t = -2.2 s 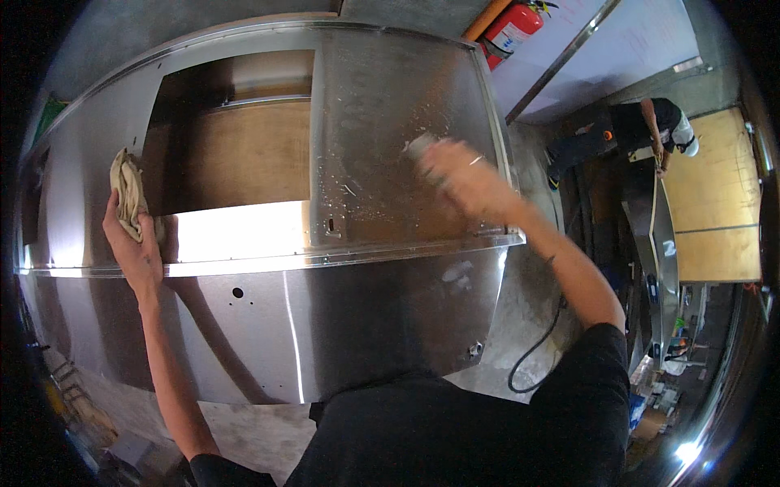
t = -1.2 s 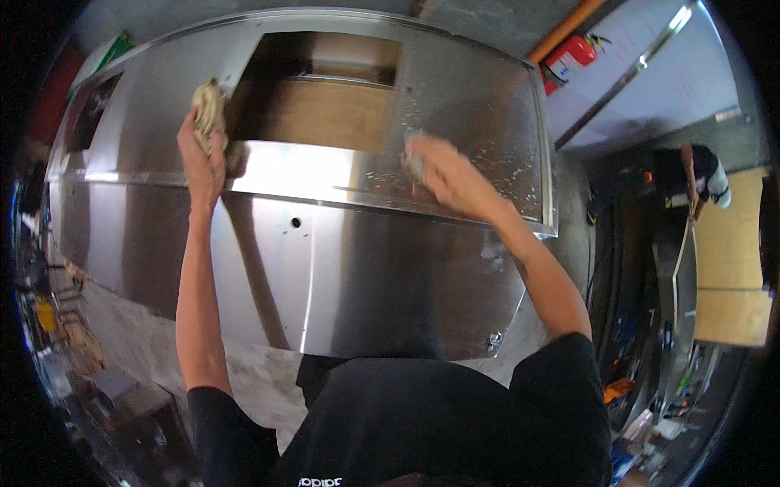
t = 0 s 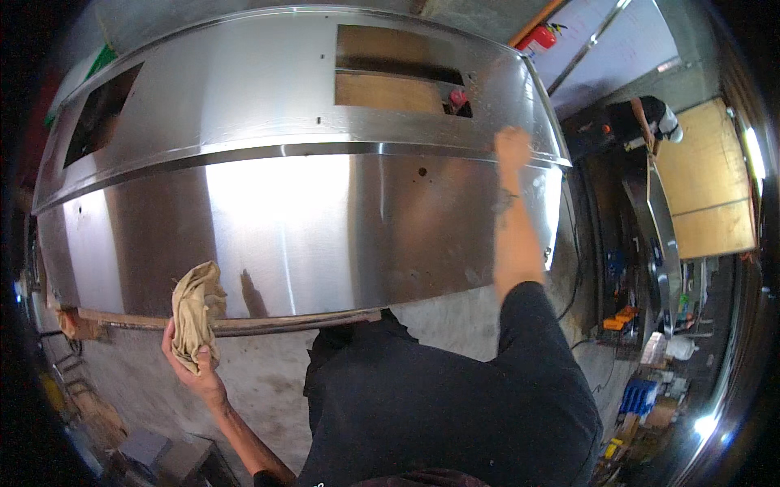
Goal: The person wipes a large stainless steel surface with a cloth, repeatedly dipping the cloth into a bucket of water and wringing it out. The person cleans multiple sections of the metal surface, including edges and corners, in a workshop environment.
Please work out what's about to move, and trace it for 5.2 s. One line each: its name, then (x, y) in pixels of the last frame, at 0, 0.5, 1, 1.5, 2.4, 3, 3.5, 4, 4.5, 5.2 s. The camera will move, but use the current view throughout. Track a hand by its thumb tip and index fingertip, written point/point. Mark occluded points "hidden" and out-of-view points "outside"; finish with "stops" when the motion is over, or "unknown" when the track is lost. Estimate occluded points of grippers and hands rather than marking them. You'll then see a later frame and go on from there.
tan cloth: (196, 313) (204, 210) (225, 238) (271, 198) (124, 218) (91, 281) (53, 219) (66, 156) (75, 155) (77, 156)
grey wiping cloth: (507, 136) (350, 161) (543, 170) (506, 175) (427, 167) (275, 107) (283, 104) (133, 151) (336, 57) (320, 42)
left hand: (199, 344)/(170, 321) (195, 251)/(161, 221) (218, 276)/(177, 244) (254, 234)/(217, 191) (112, 258)/(94, 217) (91, 314)/(74, 301) (55, 234)/(43, 223) (72, 162)/(59, 156) (80, 165)/(67, 155) (78, 169)/(68, 157)
right hand: (501, 132)/(504, 136) (355, 185)/(350, 173) (542, 174)/(547, 166) (509, 184)/(513, 182) (473, 113)/(474, 98) (274, 108)/(282, 107) (268, 126)/(276, 93) (138, 179)/(135, 143) (321, 64)/(344, 48) (320, 50)/(328, 36)

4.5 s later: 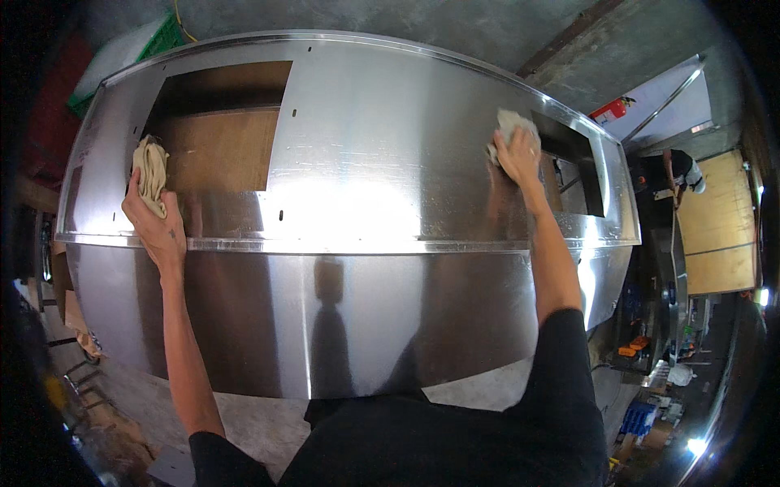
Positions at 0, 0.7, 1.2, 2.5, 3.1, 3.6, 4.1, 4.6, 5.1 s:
tan cloth: (151, 173) (148, 171) (143, 166) (160, 172) (73, 188) (83, 181) (81, 183) (85, 178) hidden
grey wiping cloth: (513, 134) (503, 114) (398, 62) (402, 51) (179, 52) (365, 50) (357, 187) (243, 200) (192, 203)
left hand: (161, 190)/(134, 170) (151, 191)/(131, 170) (142, 184)/(122, 163) (169, 195)/(143, 167) (80, 203)/(61, 188) (91, 195)/(74, 178) (89, 196)/(72, 179) (94, 189)/(76, 175) unknown
right hand: (501, 137)/(517, 125) (505, 125)/(510, 110) (403, 75)/(400, 56) (396, 59)/(400, 48) (180, 68)/(179, 55) (355, 60)/(359, 51) (378, 205)/(353, 187) (251, 229)/(244, 202) (199, 231)/(196, 207)

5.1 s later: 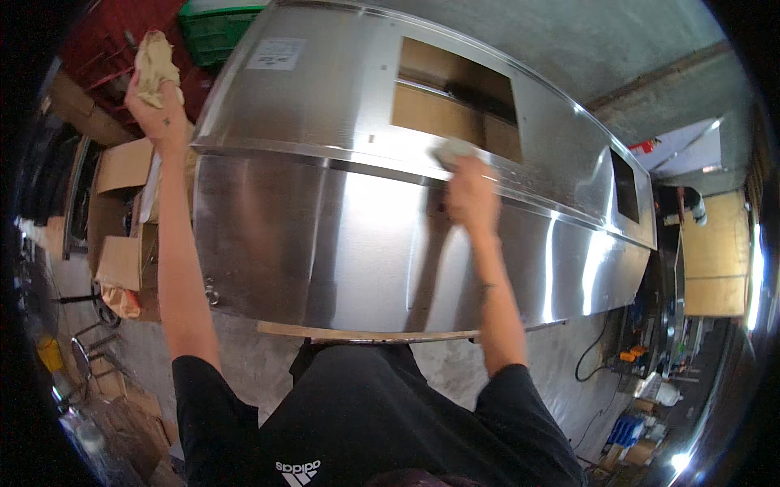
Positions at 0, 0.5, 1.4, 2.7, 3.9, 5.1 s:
tan cloth: (156, 67) (184, 115) (183, 160) (187, 155) (182, 150) (187, 157)
grey wiping cloth: (453, 155) (245, 114) (213, 88) (292, 6) (315, 8) (249, 91)
left hand: (166, 78)/(139, 74) (181, 118)/(168, 117) (192, 166)/(170, 158) (196, 170)/(175, 155) (190, 165)/(174, 155) (194, 172)/(175, 158)
right hand: (455, 178)/(456, 159) (246, 140)/(239, 120) (226, 101)/(217, 88) (300, 3)/outside (310, 25)/(302, 14) (258, 119)/(241, 100)

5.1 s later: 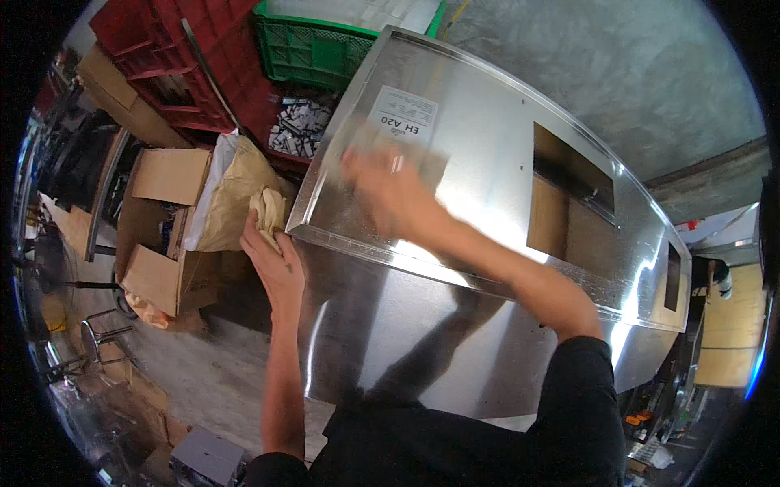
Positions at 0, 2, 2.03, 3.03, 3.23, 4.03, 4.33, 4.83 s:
tan cloth: (268, 214) (248, 208) (247, 209) (461, 383) (539, 398) (592, 381) (609, 383) (571, 374)
grey wiping cloth: (363, 152) (444, 242) (479, 252) (550, 416) (536, 442) (565, 458) (585, 443) (651, 360)
left hand: (275, 236)/(252, 212) (262, 220)/(242, 200) (264, 219)/(243, 199) (441, 403)/(438, 383) (526, 409)/(544, 390) (583, 390)/(598, 371) (595, 396)/(611, 375) (554, 396)/(570, 380)
right hand: (371, 193)/(351, 162) (443, 274)/(447, 247) (478, 288)/(486, 261) (560, 424)/(559, 411) (546, 450)/(545, 440) (567, 463)/(571, 453) (591, 457)/(592, 443) (644, 366)/(651, 360)

